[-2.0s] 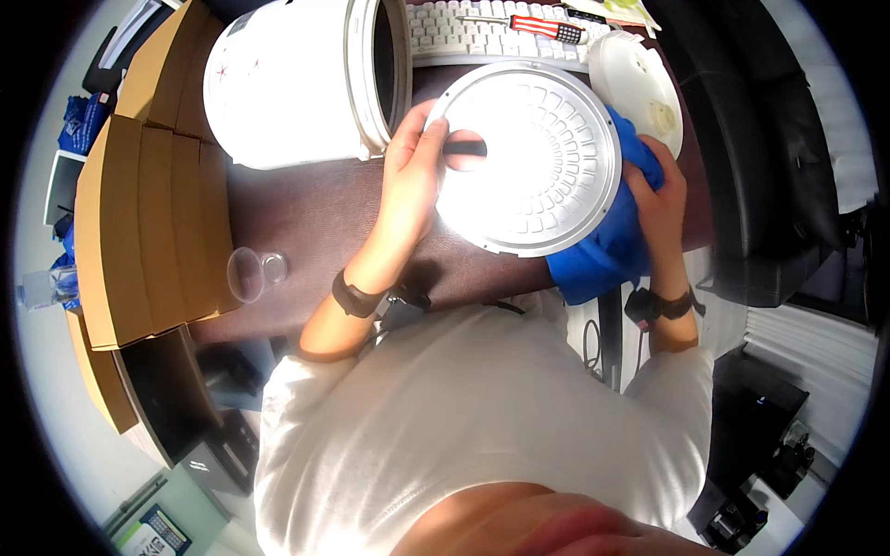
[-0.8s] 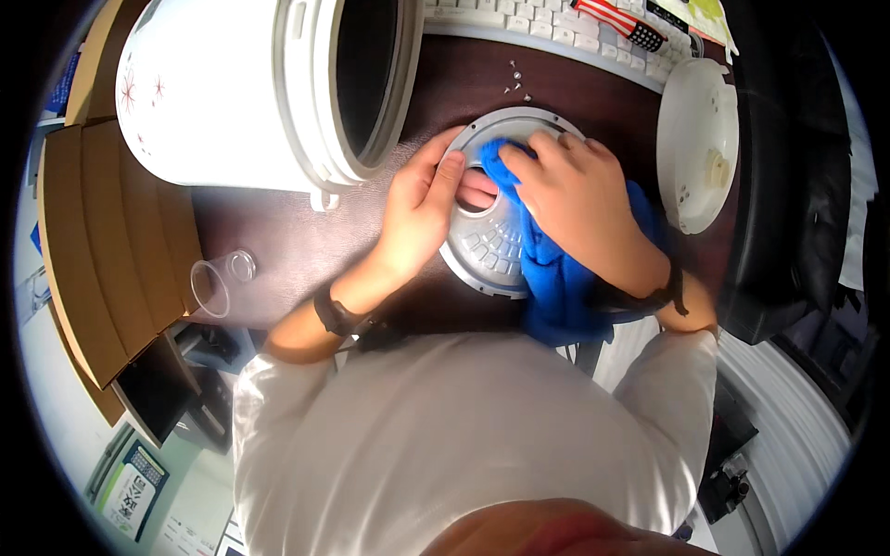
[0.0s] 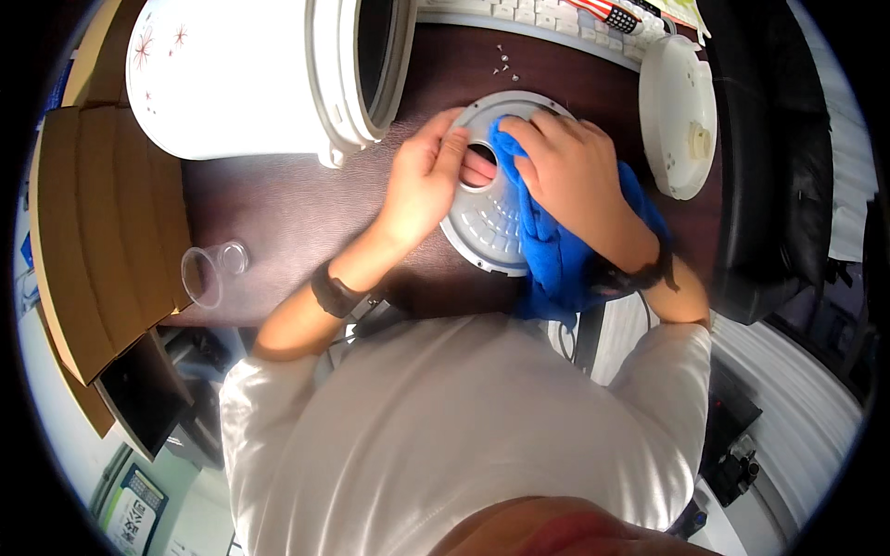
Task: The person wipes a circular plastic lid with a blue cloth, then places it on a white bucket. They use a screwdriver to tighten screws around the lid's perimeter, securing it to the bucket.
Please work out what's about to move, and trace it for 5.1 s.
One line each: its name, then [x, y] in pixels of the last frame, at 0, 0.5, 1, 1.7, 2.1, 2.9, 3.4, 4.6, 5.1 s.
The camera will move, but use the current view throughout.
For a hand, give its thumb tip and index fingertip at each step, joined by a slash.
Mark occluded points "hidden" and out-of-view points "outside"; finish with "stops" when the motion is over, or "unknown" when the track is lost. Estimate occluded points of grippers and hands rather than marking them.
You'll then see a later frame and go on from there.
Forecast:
round silver ribbed lid with a hole: [506, 188] [502, 205] [503, 187] [517, 172] [511, 172] [515, 170] [517, 176] [511, 173] [519, 176]
blue cloth: [556, 253] [560, 268] [554, 252] [612, 244] [627, 236] [630, 209] [633, 214] [631, 200] [644, 213]
left hand: [464, 127]/[481, 115] [467, 131]/[484, 122] [462, 123]/[481, 116] [458, 117]/[478, 106] [458, 117]/[476, 105] [455, 123]/[464, 91] [458, 126]/[469, 96] [453, 123]/[462, 94] [460, 123]/[471, 95]
right hand: [516, 160]/[513, 138] [522, 196]/[513, 171] [524, 149]/[512, 124] [640, 190]/[636, 161] [558, 132]/[573, 118] [529, 116]/[542, 106] [546, 135]/[547, 110] [526, 136]/[522, 100] [562, 151]/[556, 114]

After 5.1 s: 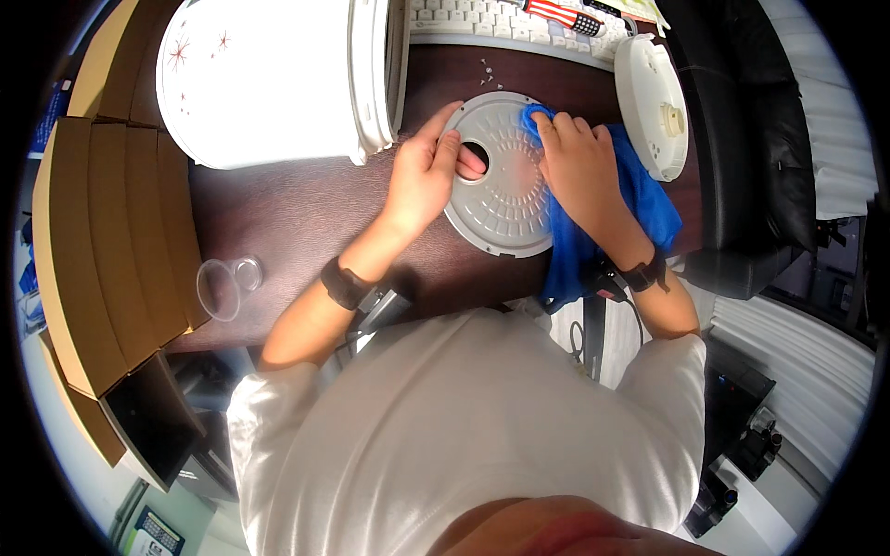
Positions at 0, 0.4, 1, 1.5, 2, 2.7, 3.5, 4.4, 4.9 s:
round silver ribbed lid with a hole: [512, 175] [501, 177] [494, 193] [506, 182] [487, 209] [496, 196] [489, 232] [505, 197] [516, 162]
blue cloth: [629, 195] [610, 179] [597, 170] [617, 183] [595, 171] [554, 227] [599, 177] [615, 180] [604, 202]
left hand: [455, 132]/[461, 107] [452, 133]/[458, 107] [449, 132]/[456, 107] [448, 130]/[458, 110] [443, 121]/[464, 113] [448, 119]/[478, 120] [465, 115]/[486, 120] [473, 126]/[490, 124] [465, 127]/[482, 121]
right hand: [547, 149]/[538, 117] [511, 141]/[501, 107] [489, 158]/[470, 124] [525, 152]/[513, 119] [484, 181]/[466, 161] [487, 139]/[496, 131] [479, 186]/[477, 181] [500, 160]/[503, 150] [484, 215]/[482, 207]

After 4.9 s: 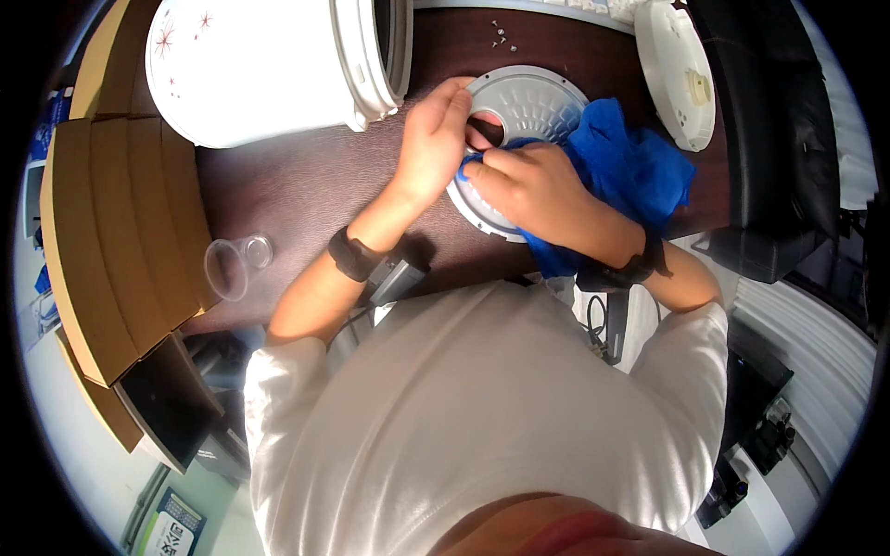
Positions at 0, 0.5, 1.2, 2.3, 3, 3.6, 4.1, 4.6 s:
round silver ribbed lid with a hole: [523, 128] [511, 155] [511, 155] [517, 142] [515, 147] [513, 148] [519, 156] [517, 159]
blue cloth: [619, 170] [570, 207] [572, 206] [626, 191] [602, 217] [598, 217] [592, 221] [591, 220]
left hand: [466, 92]/[485, 86] [462, 93]/[483, 88] [464, 90]/[486, 90] [448, 90]/[467, 84] [447, 95]/[469, 89] [453, 97]/[471, 86] [462, 101]/[471, 87] [459, 101]/[472, 89]
right hand: [490, 184]/[488, 176] [517, 110]/[514, 96] [519, 119]/[515, 102] [542, 232]/[527, 220] [567, 121]/[569, 94] [561, 132]/[569, 105] [560, 127]/[569, 106] [560, 133]/[561, 102]

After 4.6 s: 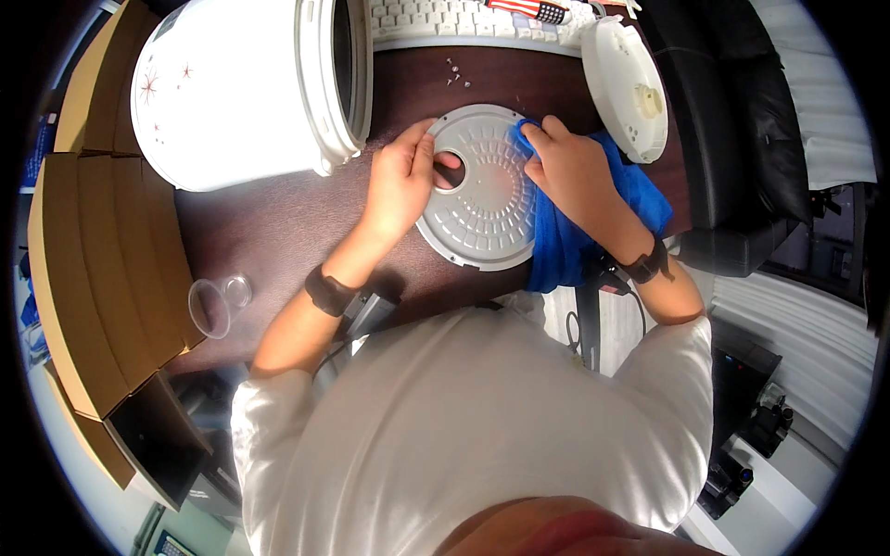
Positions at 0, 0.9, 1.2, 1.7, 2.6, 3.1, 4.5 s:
round silver ribbed lid with a hole: [488, 186] [487, 179] [492, 157] [487, 162] [487, 171] [474, 191] [482, 170]
blue cloth: [562, 239] [627, 227] [521, 274] [560, 272] [627, 173] [528, 209] [559, 275]
left hand: [432, 134]/[444, 121] [423, 128]/[437, 120] [424, 123]/[438, 114] [421, 120]/[436, 111] [425, 123]/[442, 111] [430, 128]/[446, 115] [413, 126]/[429, 112]
right hand: [528, 159]/[528, 129] [547, 237]/[549, 228] [453, 228]/[449, 217] [558, 224]/[544, 210] [677, 67]/[689, 29] [497, 129]/[490, 89] [544, 214]/[547, 191]

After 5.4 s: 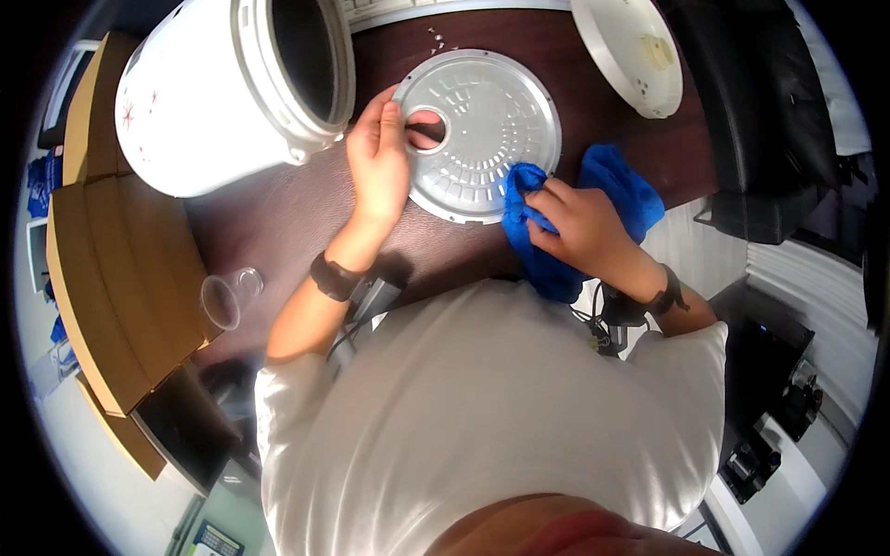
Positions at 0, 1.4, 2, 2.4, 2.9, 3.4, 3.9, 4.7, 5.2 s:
round silver ribbed lid with a hole: [476, 135] [457, 72] [427, 151] [460, 60] [472, 104] [481, 119] [489, 121] [526, 123] [458, 121]
blue cloth: [556, 261] [480, 225] [485, 189] [485, 213] [536, 148] [545, 257] [595, 215] [664, 177] [557, 170]
left hand: [395, 101]/[412, 85] [350, 102]/[414, 90] [399, 99]/[438, 98] [355, 98]/[428, 90] [407, 94]/[430, 98] [397, 91]/[431, 91] [385, 91]/[420, 89] [447, 191]/[466, 131] [459, 217]/[483, 181]
right hand: [534, 221]/[529, 199] [405, 150]/[390, 125] [436, 68]/[437, 48] [422, 132]/[402, 110] [452, 199]/[449, 194] [522, 215]/[513, 204] [593, 159]/[588, 142] [726, 112]/[731, 92] [542, 80]/[535, 51]

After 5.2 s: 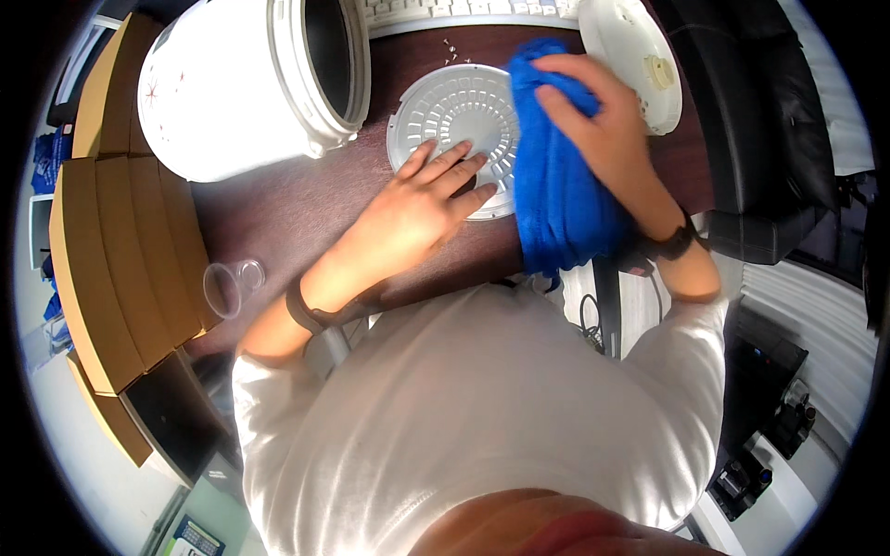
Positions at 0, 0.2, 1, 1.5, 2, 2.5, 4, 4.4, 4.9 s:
round silver ribbed lid with a hole: [466, 131] [439, 128] [437, 128] [428, 149] [424, 171] [425, 148] [469, 133] stops
blue cloth: [559, 181] [534, 185] [529, 184] [526, 192] [523, 194] [525, 187] [560, 198] [583, 229] [610, 194]
left hand: [463, 224]/[487, 189] [460, 217]/[472, 173] [475, 213]/[481, 164] [484, 221]/[471, 175] [484, 231]/[469, 189] [487, 226]/[473, 184] [482, 221]/[484, 165] [473, 216]/[483, 164] [438, 192]/[480, 157]
right hand: [548, 94]/[542, 67] [489, 122]/[492, 65] [467, 120]/[447, 88] [449, 125]/[421, 113] [437, 141]/[409, 140] [432, 123]/[410, 118] [524, 103]/[526, 79] [557, 169]/[563, 147] [528, 235]/[527, 217]

